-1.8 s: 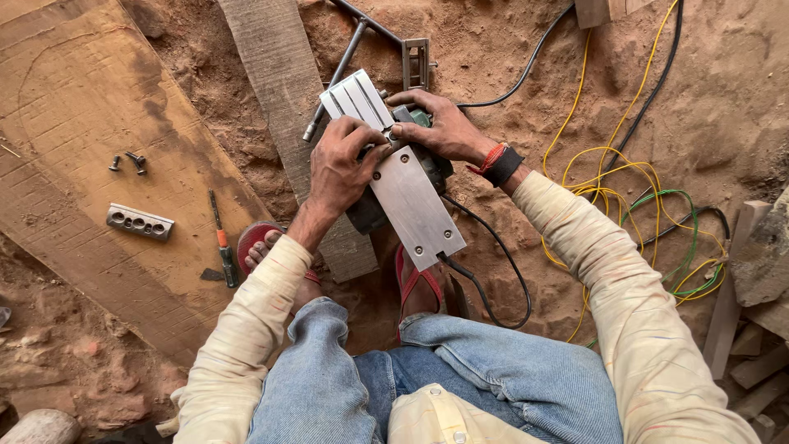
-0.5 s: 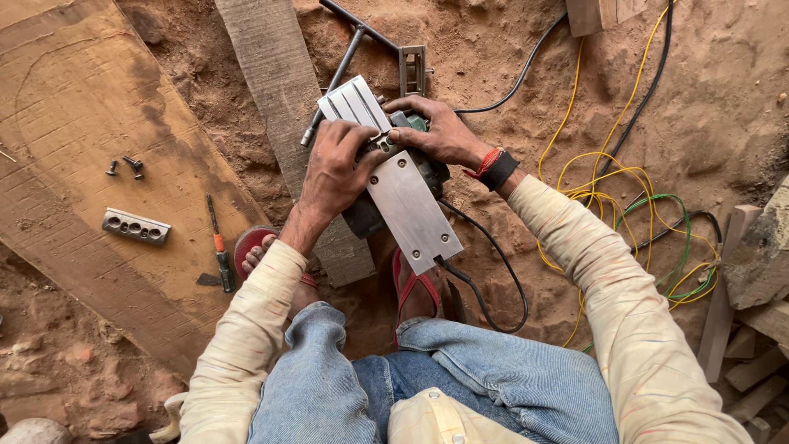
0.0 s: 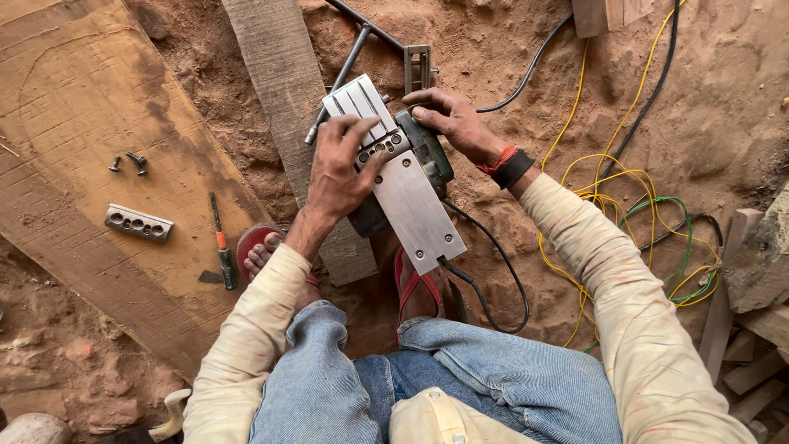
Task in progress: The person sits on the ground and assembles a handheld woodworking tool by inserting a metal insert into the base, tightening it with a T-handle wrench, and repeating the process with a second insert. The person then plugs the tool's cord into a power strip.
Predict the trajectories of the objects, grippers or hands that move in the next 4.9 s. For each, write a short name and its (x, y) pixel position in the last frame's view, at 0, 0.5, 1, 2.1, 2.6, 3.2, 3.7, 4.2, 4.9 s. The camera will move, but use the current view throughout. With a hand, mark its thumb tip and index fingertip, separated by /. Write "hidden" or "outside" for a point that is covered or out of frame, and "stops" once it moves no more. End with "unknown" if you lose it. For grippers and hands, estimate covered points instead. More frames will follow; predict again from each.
left hand: (383, 157)/(372, 130) (384, 152)/(370, 144) (385, 149)/(379, 141) (380, 150)/(364, 145) (381, 147)/(388, 138) (397, 139)/(379, 129) (373, 131)/(388, 121) (231, 174)/(224, 174) (256, 189)/(241, 178)
right hand: (417, 113)/(407, 104) (411, 306)/(392, 256) (524, 408)/(444, 404) (399, 136)/(405, 96) (402, 130)/(401, 105) (405, 128)/(407, 102) (401, 131)/(400, 95) (380, 143)/(394, 128) (385, 146)/(389, 135)

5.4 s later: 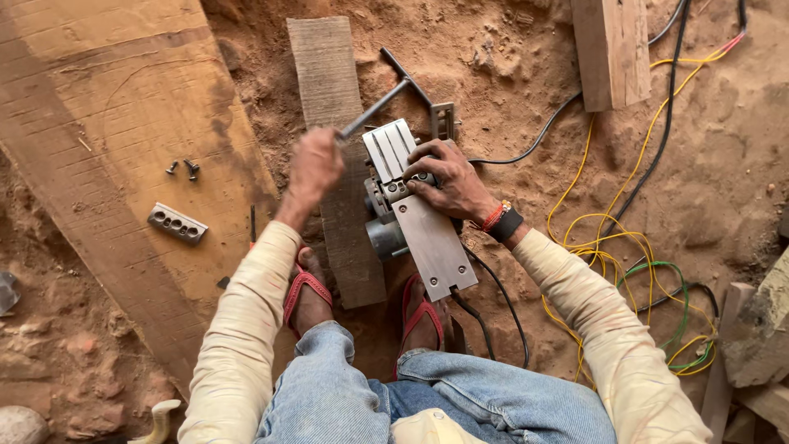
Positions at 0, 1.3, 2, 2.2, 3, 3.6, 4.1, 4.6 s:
metal T-handle wrench: (382, 101) (410, 106) (388, 120) (391, 118) (400, 131) (397, 129) (392, 132) (382, 123)
left hand: (342, 139)/(338, 139) (401, 159)/(397, 151) (405, 173)/(399, 161) (402, 172)/(398, 161) (418, 171)/(416, 159) (419, 175)/(418, 152) (411, 167)/(405, 158) (399, 161)/(387, 156)
right hand: (410, 188)/(410, 181) (407, 124)/(395, 115) (397, 148)/(388, 130) (405, 147)/(393, 122) (392, 141)/(408, 127) (396, 151)/(403, 116) (393, 151)/(386, 138) (388, 146)/(377, 125)

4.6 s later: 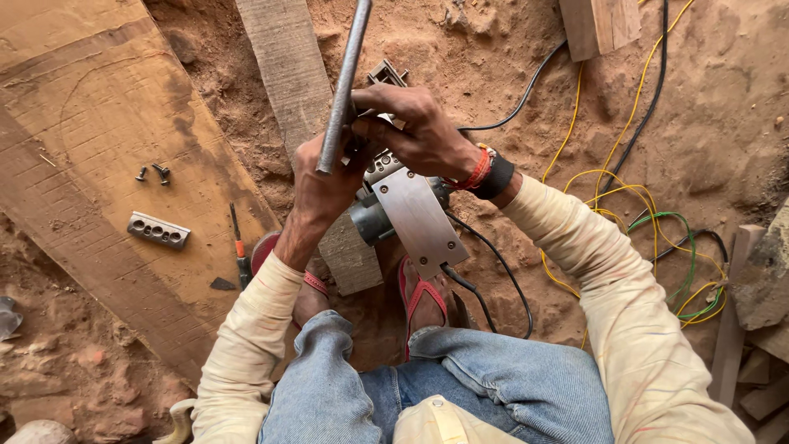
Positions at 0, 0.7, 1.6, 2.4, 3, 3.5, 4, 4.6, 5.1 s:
metal T-handle wrench: (346, 101) (351, 119) (337, 115) (343, 102) (362, 87) (363, 87) (373, 83) (385, 91) (386, 102)
left hand: (376, 139)/(362, 136) (373, 145)/(364, 139) (376, 151)/(364, 141) (387, 133)/(381, 128) (398, 129)/(387, 126) (397, 131)/(390, 122) (403, 137)/(394, 121) (372, 121)/(356, 90) (384, 65)/(325, 35)
right hand: (359, 126)/(343, 103) (342, 128)/(357, 101) (345, 135)/(327, 126) (355, 118)/(339, 100) (372, 108)/(361, 87) (379, 103)/(371, 92) (379, 112)/(359, 90) (377, 108)/(382, 93) (388, 165)/(408, 104)

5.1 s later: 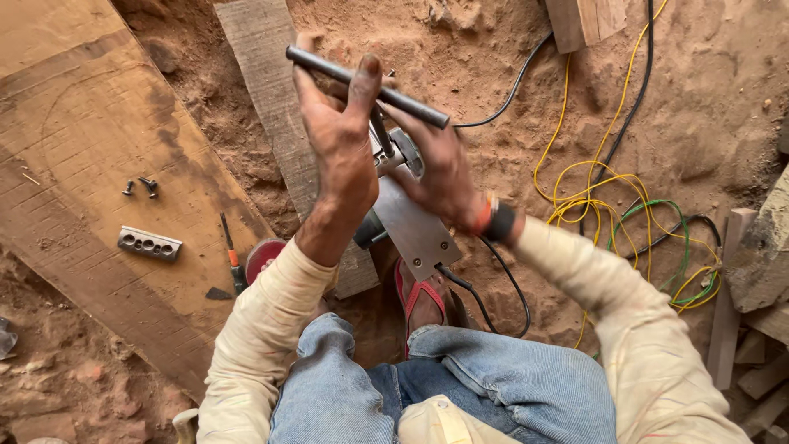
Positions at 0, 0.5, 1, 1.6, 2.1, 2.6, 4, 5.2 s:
metal T-handle wrench: (372, 105) (369, 104) (365, 105) (367, 110) (373, 111) (366, 110) (318, 127) (329, 109)
left hand: (368, 68)/(307, 39) (383, 60)/(340, 15) (378, 101)/(401, 34) (390, 70)/(374, 24) (411, 91)/(398, 43) (391, 105)/(399, 53) (301, 63)/(287, 38) (330, 34)/(312, 27)
right hand: (377, 167)/(395, 106) (403, 269)/(383, 206) (406, 268)/(385, 221) (403, 270)/(384, 220) (405, 272)/(381, 220) (405, 275)/(381, 222) (388, 269)/(376, 214) (399, 268)/(380, 216)

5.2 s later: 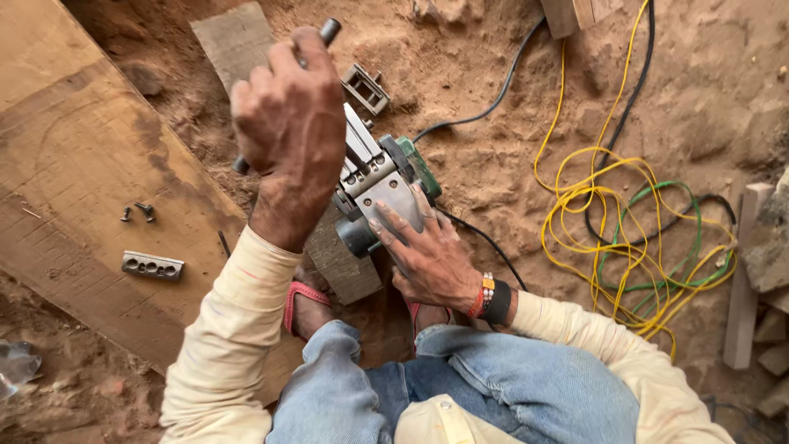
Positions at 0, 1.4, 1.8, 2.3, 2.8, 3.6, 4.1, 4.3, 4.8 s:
metal T-handle wrench: (314, 121) (304, 129) (266, 143) (273, 155) (284, 158) (308, 148) (292, 139) stops
left hand: (308, 45)/(289, 40) (344, 72)/(311, 67) (284, 82)/(253, 73) (290, 101)/(258, 93) (307, 106)/(280, 96) (393, 147)/(331, 131) (344, 112)/(321, 119) (341, 120)/(326, 149) (342, 110)/(334, 134)
right hand: (399, 272)/(376, 223) (401, 269)/(373, 225) (401, 271)/(375, 226) (383, 223)/(380, 163) (380, 223)/(381, 161) (379, 222)/(384, 164) (379, 222)/(380, 160) (379, 219)/(377, 159) (391, 280)/(382, 205)

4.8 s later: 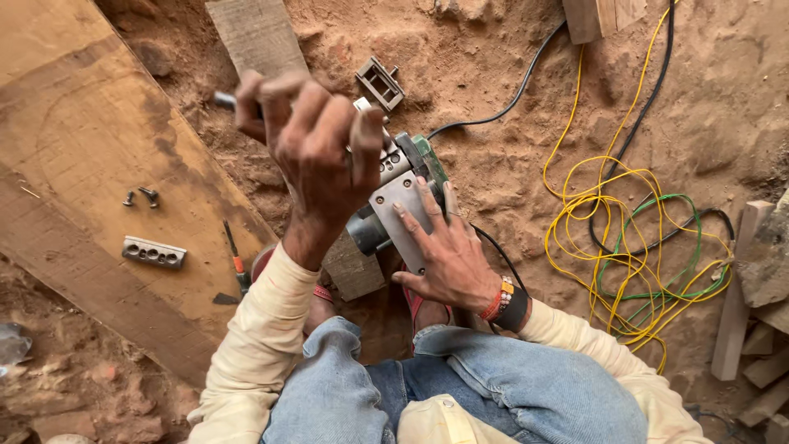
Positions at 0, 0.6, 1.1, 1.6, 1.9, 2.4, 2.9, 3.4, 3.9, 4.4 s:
metal T-handle wrench: (314, 133) (313, 130) (312, 133) (307, 126) (309, 128) (311, 127) (306, 126) (316, 142) (325, 139) (261, 108)
left hand: (368, 107)/(354, 131) (361, 136)/(353, 152) (368, 157)/(358, 161) (343, 136)/(208, 86) (315, 110)/(225, 59) (318, 79)/(244, 59) (306, 102)/(249, 55) (331, 108)/(263, 67) (344, 97)/(260, 51) (304, 158)/(344, 140)
right hand: (396, 279)/(392, 204) (407, 274)/(390, 209) (405, 278)/(390, 213) (386, 259)/(383, 197) (386, 257)/(383, 197) (398, 262)/(385, 199) (405, 264)/(385, 206) (403, 267)/(384, 207) (402, 256)/(389, 206) (397, 258)/(389, 204)

